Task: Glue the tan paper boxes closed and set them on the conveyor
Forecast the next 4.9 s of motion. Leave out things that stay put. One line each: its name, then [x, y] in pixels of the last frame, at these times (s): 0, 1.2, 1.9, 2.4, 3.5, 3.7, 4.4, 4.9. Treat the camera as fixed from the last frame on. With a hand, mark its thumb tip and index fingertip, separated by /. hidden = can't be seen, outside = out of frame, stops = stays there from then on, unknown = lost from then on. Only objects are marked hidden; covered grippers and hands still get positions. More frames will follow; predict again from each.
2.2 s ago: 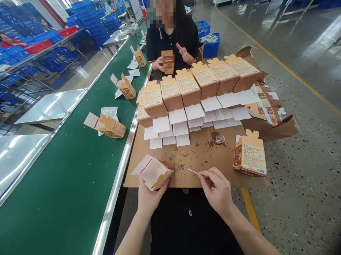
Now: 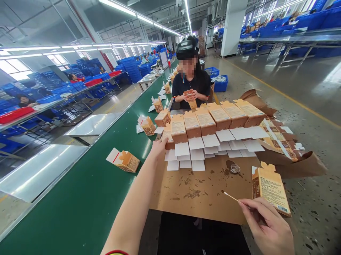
cotton swab: [232, 197] [195, 209] [211, 208] [214, 206] [240, 173] [237, 168] [187, 201] [202, 197]
tan paper box: [168, 137] [172, 181] [177, 194] [118, 186] [125, 162] stops
tan paper box: hidden hidden [166, 138] [166, 138] [156, 153] [154, 156] [164, 178] [171, 186]
left hand: [167, 134]/[164, 137] [178, 192]/[170, 184] [186, 206]/[173, 192] [132, 190]/[111, 191] unknown
right hand: [241, 201]/[237, 207] [200, 207]/[197, 217] [220, 211]/[216, 219] [222, 209]/[219, 216] [250, 176]/[246, 181] [243, 168]/[241, 174] [193, 202]/[190, 210] [209, 201]/[205, 209]

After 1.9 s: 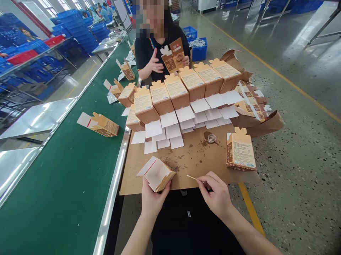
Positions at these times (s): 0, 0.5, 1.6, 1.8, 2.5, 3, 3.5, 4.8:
cotton swab: [192, 178] [194, 176] [216, 142] [215, 138] [170, 177] [184, 171] [186, 176] [217, 138]
tan paper box: [158, 174] [89, 182] [85, 157] stops
tan paper box: [134, 119] [134, 119] [122, 139] [120, 143] [138, 164] [146, 171] [113, 174] [88, 136]
tan paper box: hidden hidden hidden [143, 130] [143, 130] [143, 130] [143, 130] [139, 136]
left hand: [170, 182]/[157, 173] [112, 181]/[86, 188] unknown
right hand: [200, 178]/[197, 186] [201, 176]/[199, 183] [226, 143]/[222, 148] [221, 136]/[219, 142] [176, 177]/[174, 184] [190, 172]/[188, 179] [194, 176]/[192, 185] [222, 138]/[221, 144]

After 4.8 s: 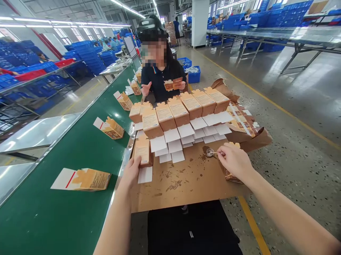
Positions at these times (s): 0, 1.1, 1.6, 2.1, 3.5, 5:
cotton swab: [214, 152] [177, 186] [193, 188] [192, 188] [219, 151] [186, 190]
tan paper box: [142, 151] [148, 180] [156, 184] [80, 205] [107, 128] [107, 128]
tan paper box: [151, 122] [151, 122] [151, 122] [151, 122] [134, 130] [147, 188]
left hand: [142, 154]/[142, 157] [159, 187]/[147, 180] [166, 190]/[150, 188] [108, 200]/[78, 207] [131, 141]/[134, 139] [161, 195]/[144, 188]
right hand: [219, 152]/[219, 158] [184, 186]/[182, 195] [200, 189]/[198, 199] [199, 192]/[198, 199] [226, 153]/[223, 159] [193, 191]/[192, 201]

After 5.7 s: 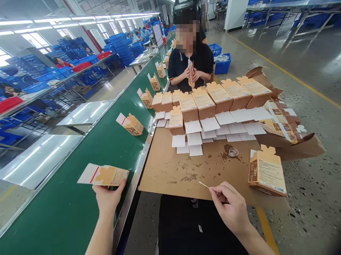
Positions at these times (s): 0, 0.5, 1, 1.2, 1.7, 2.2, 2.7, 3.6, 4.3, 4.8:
cotton swab: [205, 186] [222, 178] [239, 157] [236, 153] [224, 159] [188, 181] [203, 185] [206, 179] [235, 174] [236, 149]
tan paper box: [109, 176] [111, 158] stops
tan paper box: [176, 120] [176, 120] [165, 137] [161, 144] [162, 158] [162, 162] [143, 166] [105, 174] [114, 159] [114, 159]
tan paper box: [189, 108] [189, 108] [189, 108] [189, 108] [189, 108] [189, 108] [189, 108] [189, 108] [175, 123] [162, 138]
left hand: [127, 175]/[106, 180] [127, 166]/[115, 167] unknown
right hand: [212, 187]/[210, 196] [230, 183]/[227, 190] [248, 161]/[246, 169] [242, 153]/[243, 161] [228, 162]/[226, 168] [194, 182]/[190, 190] [211, 187]/[208, 196] [214, 182]/[212, 191] [247, 179]/[241, 187] [244, 150]/[242, 156]

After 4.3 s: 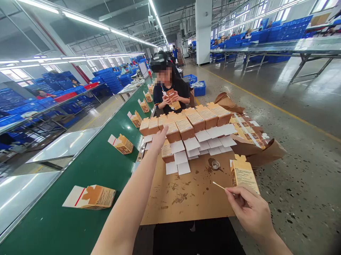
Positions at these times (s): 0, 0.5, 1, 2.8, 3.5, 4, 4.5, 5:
cotton swab: [220, 186] [220, 161] [219, 163] [193, 200] [215, 190] [221, 179] [219, 167] [187, 195]
tan paper box: [161, 146] [150, 161] [149, 186] hidden [129, 139] stops
tan paper box: [167, 151] [167, 151] [167, 151] [167, 151] [167, 151] [162, 166] [153, 182] [156, 179]
right hand: [228, 189]/[227, 198] [226, 162]/[225, 167] [223, 163]/[225, 170] [200, 202]/[200, 211] [224, 193]/[224, 201] [229, 181]/[229, 189] [219, 163]/[225, 173] [194, 195]/[193, 204]

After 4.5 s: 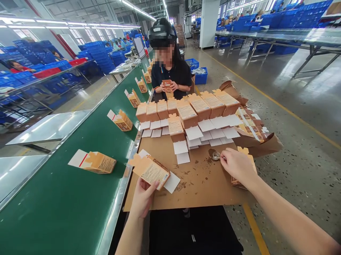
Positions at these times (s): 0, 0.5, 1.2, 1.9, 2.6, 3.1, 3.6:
cotton swab: [218, 157] [185, 183] [196, 182] [199, 186] [220, 178] [226, 160] [217, 154]
tan paper box: [151, 171] [155, 168] [166, 178] [77, 202] [95, 183] stops
tan paper box: [176, 127] [176, 127] [176, 127] [176, 127] [176, 127] [168, 141] [151, 175]
left hand: [157, 179]/[152, 172] [165, 178]/[156, 173] [172, 188]/[158, 183] [99, 204]/[61, 219] [144, 148]/[141, 147] [164, 145]/[165, 146] [157, 182]/[154, 175]
right hand: [218, 153]/[224, 163] [192, 183]/[190, 191] [203, 184]/[200, 192] [207, 189]/[206, 197] [229, 181]/[228, 189] [235, 161]/[234, 169] [221, 153]/[224, 160]

